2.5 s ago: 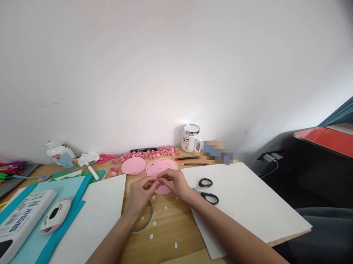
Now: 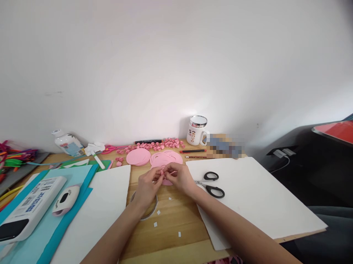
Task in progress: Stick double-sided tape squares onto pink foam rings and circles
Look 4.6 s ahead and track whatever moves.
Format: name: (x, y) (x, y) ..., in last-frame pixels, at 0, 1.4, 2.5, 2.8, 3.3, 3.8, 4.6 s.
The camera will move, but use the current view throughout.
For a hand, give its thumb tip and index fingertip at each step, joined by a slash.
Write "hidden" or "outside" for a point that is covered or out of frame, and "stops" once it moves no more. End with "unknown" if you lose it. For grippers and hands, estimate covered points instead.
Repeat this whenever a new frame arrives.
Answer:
left hand: (165, 176)/(166, 170) (163, 173)/(163, 170) (162, 171)/(164, 167) (162, 171)/(165, 167) (162, 172)/(164, 165) (162, 171)/(160, 163) (162, 172)/(165, 168)

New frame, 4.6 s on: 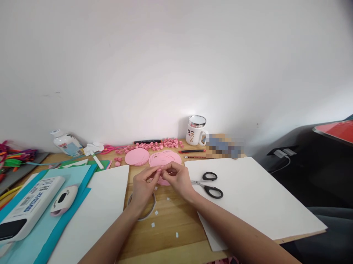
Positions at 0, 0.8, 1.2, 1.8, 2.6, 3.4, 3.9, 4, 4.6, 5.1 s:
small rolled pink rose: (161, 170) (149, 164) (150, 166) (146, 163) (146, 163) (147, 163) (150, 164) (150, 164) (153, 167) (156, 172)
roll of double-sided tape: (142, 205) (141, 204) (142, 195) (141, 194) (139, 194) (138, 197) (139, 197) (139, 198) (139, 201) (146, 202)
black-handled scissors: (205, 184) (205, 184) (205, 184) (205, 184) (205, 184) (163, 197) (164, 198) (164, 198) (165, 198) (209, 182)
left hand: (160, 172)/(163, 168) (150, 166)/(152, 162) (151, 166)/(152, 162) (148, 163)/(148, 160) (147, 165)/(148, 161) (148, 166)/(150, 160) (150, 167)/(152, 161) (151, 167)/(152, 161) (155, 170)/(156, 163) (158, 173)/(161, 169)
right hand: (163, 172)/(161, 172) (153, 213)/(151, 209) (153, 199)/(150, 196) (151, 203)/(147, 202) (217, 189)/(202, 179) (155, 219)/(151, 196) (153, 224)/(160, 213) (152, 224)/(162, 213) (156, 218)/(161, 209) (218, 189)/(201, 181)

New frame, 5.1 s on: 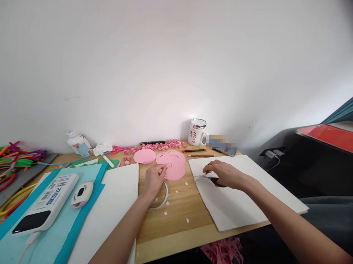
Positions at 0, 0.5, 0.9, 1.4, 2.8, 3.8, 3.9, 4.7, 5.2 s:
small rolled pink rose: (165, 167) (164, 166) (167, 165) (170, 165) (171, 169) stops
left hand: (167, 168)/(169, 165) (164, 168)/(167, 164) (166, 166)/(169, 164) (170, 166)/(172, 162) (173, 167)/(173, 165) (173, 166)/(174, 163) (172, 167)/(173, 164) (172, 168)/(176, 166) (172, 168)/(176, 166)
right hand: (220, 180)/(205, 174) (203, 172)/(203, 175) (202, 173)/(203, 175) (203, 170)/(203, 174) (175, 169)/(175, 171) (175, 166)/(176, 166) (175, 165)/(175, 165) (174, 166)/(174, 169) (176, 167)/(173, 168)

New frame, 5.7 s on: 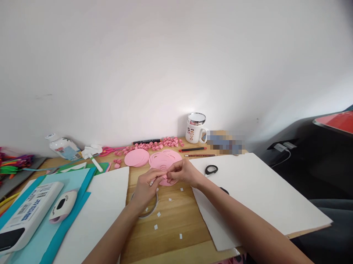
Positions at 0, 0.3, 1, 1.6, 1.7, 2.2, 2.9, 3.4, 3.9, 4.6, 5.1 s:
small rolled pink rose: (165, 177) (164, 177) (157, 168) (160, 170) (160, 171) (162, 172) (157, 170) (161, 170) (160, 171) stops
left hand: (163, 176)/(169, 174) (163, 176)/(169, 173) (157, 169)/(158, 163) (160, 172)/(162, 167) (160, 172)/(162, 167) (162, 173)/(164, 169) (160, 172)/(159, 167) (161, 172)/(161, 168) (160, 172)/(160, 170) (162, 173)/(163, 168) (159, 172)/(160, 169)
right hand: (167, 176)/(167, 177) (167, 176)/(166, 177) (168, 167)/(169, 167) (167, 170)/(163, 171) (167, 171)/(163, 173) (167, 171)/(165, 174) (161, 177)/(157, 173) (163, 176)/(158, 170) (161, 175)/(159, 174) (163, 171)/(162, 172) (164, 174)/(160, 174)

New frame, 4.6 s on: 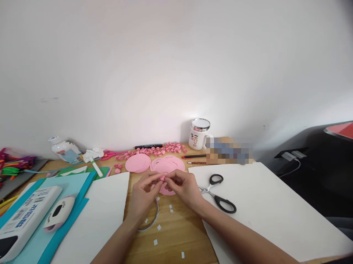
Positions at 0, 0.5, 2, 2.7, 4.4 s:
small rolled pink rose: (163, 178) (161, 180) (162, 179) (178, 166) hidden
right hand: (166, 179)/(164, 181) (166, 183)/(162, 182) (163, 182)/(161, 179) (178, 165)/(176, 166) (186, 178)/(179, 174)

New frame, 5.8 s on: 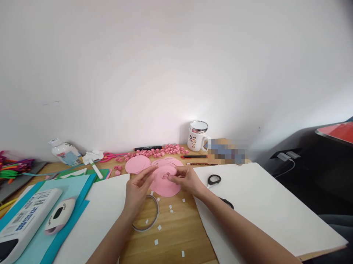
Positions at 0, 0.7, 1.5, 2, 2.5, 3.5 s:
black-handled scissors: (212, 191) (212, 191) (212, 191) (212, 191) (214, 192) (177, 195)
pink spiral-cut circle: (164, 178) (166, 177) (163, 183) (158, 189) (155, 189) (154, 191)
left hand: (155, 175)/(154, 167) (162, 180)/(163, 181) (157, 176)/(158, 172) (156, 176)/(158, 176) (156, 175)/(158, 180) (154, 177)/(155, 180)
right hand: (169, 177)/(171, 180) (170, 175)/(169, 172) (168, 180)/(167, 180) (186, 168)/(183, 165) (223, 196)/(210, 187) (174, 207)/(173, 192)

